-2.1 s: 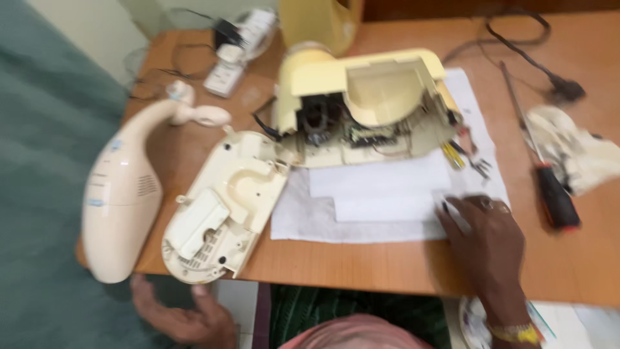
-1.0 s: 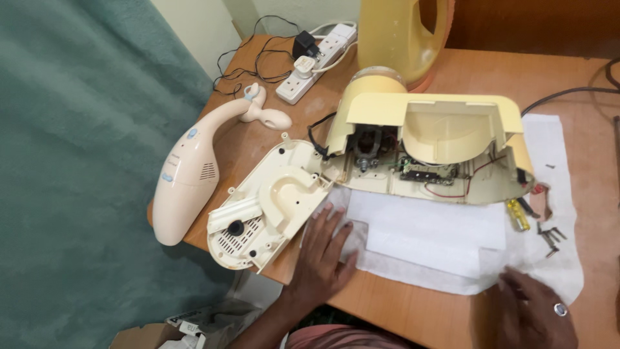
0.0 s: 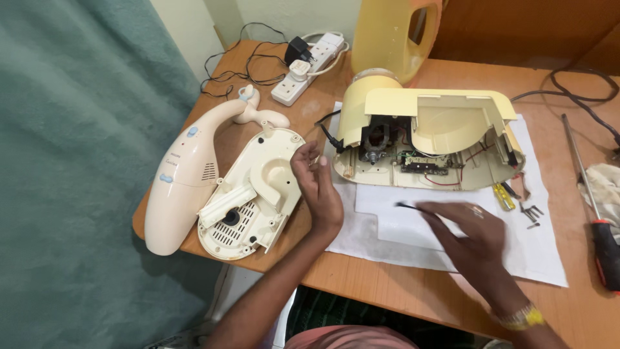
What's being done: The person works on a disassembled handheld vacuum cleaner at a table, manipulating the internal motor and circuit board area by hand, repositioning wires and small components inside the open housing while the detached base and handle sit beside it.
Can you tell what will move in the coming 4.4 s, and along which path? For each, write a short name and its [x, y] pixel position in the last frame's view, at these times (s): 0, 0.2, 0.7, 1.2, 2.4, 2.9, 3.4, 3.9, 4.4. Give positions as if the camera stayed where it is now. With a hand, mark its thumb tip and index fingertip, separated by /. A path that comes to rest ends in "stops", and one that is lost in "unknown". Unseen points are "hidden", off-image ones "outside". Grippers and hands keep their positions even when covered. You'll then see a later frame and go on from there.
small black cleaning brush: [411, 207] [377, 176] [383, 185] [395, 162] [387, 162] [364, 172] [383, 171] [401, 142] [394, 139]
left hand: [325, 159]/[316, 144] [333, 164]/[323, 148] [337, 163]/[324, 146] [343, 163]/[330, 146] [344, 160]/[329, 142] [341, 160]/[332, 143] [342, 159]/[333, 144] [347, 162]/[324, 143] [356, 166]/[337, 145]
right hand: [426, 215]/[425, 204] [389, 187]/[386, 183] [392, 182]/[389, 178] [406, 172]/[402, 168] [396, 185]/[388, 169] [371, 181]/[371, 177] [390, 180]/[391, 175] [416, 156]/[424, 154] [399, 152]/[401, 152]

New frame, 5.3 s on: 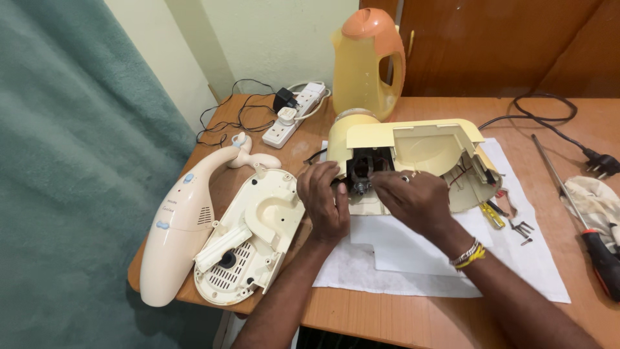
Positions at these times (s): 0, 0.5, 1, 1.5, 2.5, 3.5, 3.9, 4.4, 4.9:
small black cleaning brush: [369, 176] [365, 162] [376, 177] [381, 185] [371, 192] [366, 178] [363, 186] [377, 187] [382, 182]
left hand: [343, 185]/[336, 167] [346, 184]/[340, 167] [344, 182]/[339, 168] [342, 179]/[340, 166] [330, 188]/[317, 174] [336, 181]/[333, 161] [335, 178]/[333, 161] [335, 179]/[334, 161] [343, 182]/[340, 165]
right hand: [380, 183]/[379, 179] [380, 176]/[373, 165] [389, 187]/[386, 181] [388, 196]/[385, 192] [386, 205]/[382, 201] [377, 183]/[376, 175] [373, 193]/[367, 191] [382, 189]/[379, 185] [397, 183]/[395, 182]

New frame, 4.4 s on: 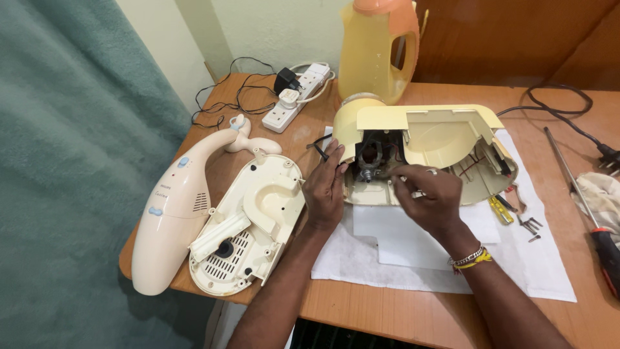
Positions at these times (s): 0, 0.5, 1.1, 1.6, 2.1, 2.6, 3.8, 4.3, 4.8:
small black cleaning brush: [387, 174] [393, 169] [400, 179] [390, 185] [394, 154] [391, 167] [375, 182] [378, 177] [391, 168]
left hand: [341, 165]/[341, 146] [351, 168]/[349, 150] [348, 169]/[348, 153] [348, 169]/[346, 153] [341, 164]/[341, 149] [348, 178]/[331, 168] [345, 188]/[345, 164] stops
right hand: [392, 177]/[390, 173] [409, 171]/[407, 169] [411, 184]/[410, 179] [403, 189]/[402, 184] [408, 169]/[403, 160] [402, 173]/[400, 165] [387, 185]/[381, 181] [390, 184]/[387, 178] [402, 173]/[402, 168]

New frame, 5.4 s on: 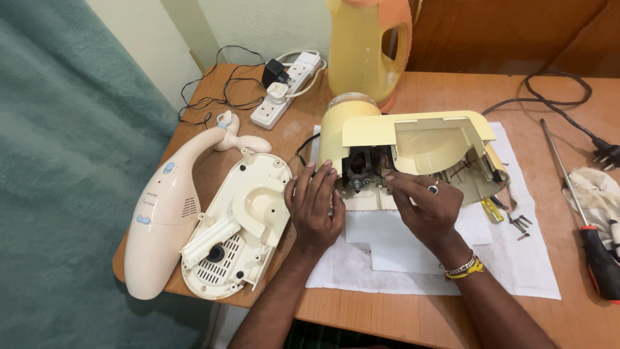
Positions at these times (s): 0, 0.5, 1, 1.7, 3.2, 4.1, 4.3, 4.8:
small black cleaning brush: [379, 175] [367, 187] [369, 182] [371, 181] [357, 192] [360, 180] [370, 171] [362, 181]
right hand: [388, 182]/[386, 179] [380, 190]/[376, 184] [381, 188]/[378, 181] [382, 187]/[378, 186] [368, 197]/[368, 195] [371, 191]/[369, 188] [378, 185]/[375, 181] [372, 190]/[372, 184]

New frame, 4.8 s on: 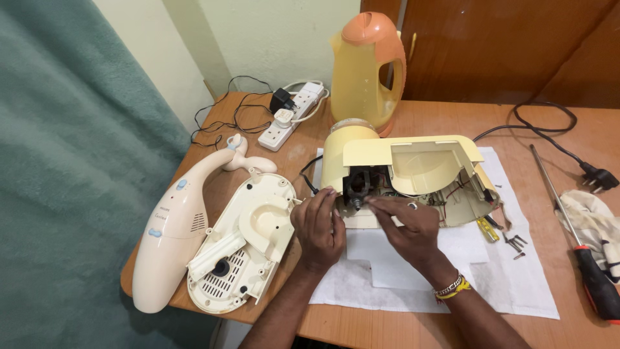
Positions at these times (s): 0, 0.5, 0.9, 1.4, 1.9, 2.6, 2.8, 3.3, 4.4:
small black cleaning brush: [362, 200] [355, 197] [350, 202] [342, 208] [335, 210] [338, 199] [336, 201] [326, 224] [334, 215]
left hand: [335, 213]/[333, 192] [334, 212]/[328, 194] [328, 221]/[316, 199] [326, 221]/[312, 198] [324, 224]/[309, 196] [323, 224]/[307, 195] [322, 224]/[307, 196] [317, 229]/[302, 198] [319, 228]/[304, 197]
right hand: [371, 208]/[371, 202] [366, 207]/[362, 199] [362, 212]/[358, 203] [351, 219]/[351, 215] [344, 225]/[342, 221] [352, 213]/[348, 202] [351, 215]/[346, 207] [341, 224]/[337, 215] [339, 216]/[337, 210]

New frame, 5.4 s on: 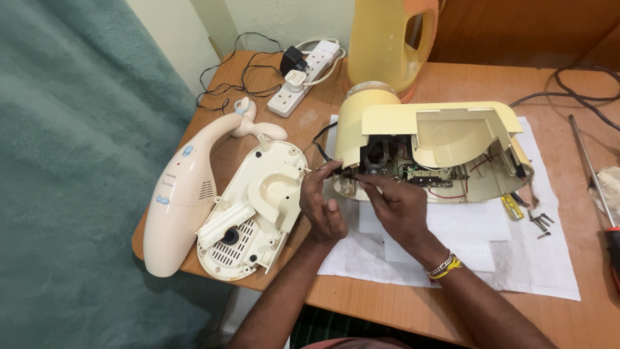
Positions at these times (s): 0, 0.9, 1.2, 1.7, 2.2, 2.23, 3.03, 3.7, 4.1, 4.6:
small black cleaning brush: [352, 176] [357, 194] [357, 196] [359, 181] [350, 173] [350, 174] [342, 172] [346, 193] [387, 186] [385, 188]
left hand: [333, 199]/[323, 167] [335, 196]/[328, 166] [335, 195]/[329, 167] [335, 194]/[330, 166] [337, 194]/[330, 167] [337, 194]/[330, 166] [336, 193]/[330, 166] [336, 192]/[330, 166] [377, 198]/[369, 186] [375, 192]/[371, 184]
right hand: [363, 189]/[360, 180] [366, 195]/[366, 189] [365, 200]/[363, 194] [374, 192]/[368, 185] [368, 195]/[355, 180] [367, 194]/[355, 180] [353, 192]/[348, 179] [353, 191]/[349, 187] [404, 186]/[404, 178] [402, 191]/[400, 186]

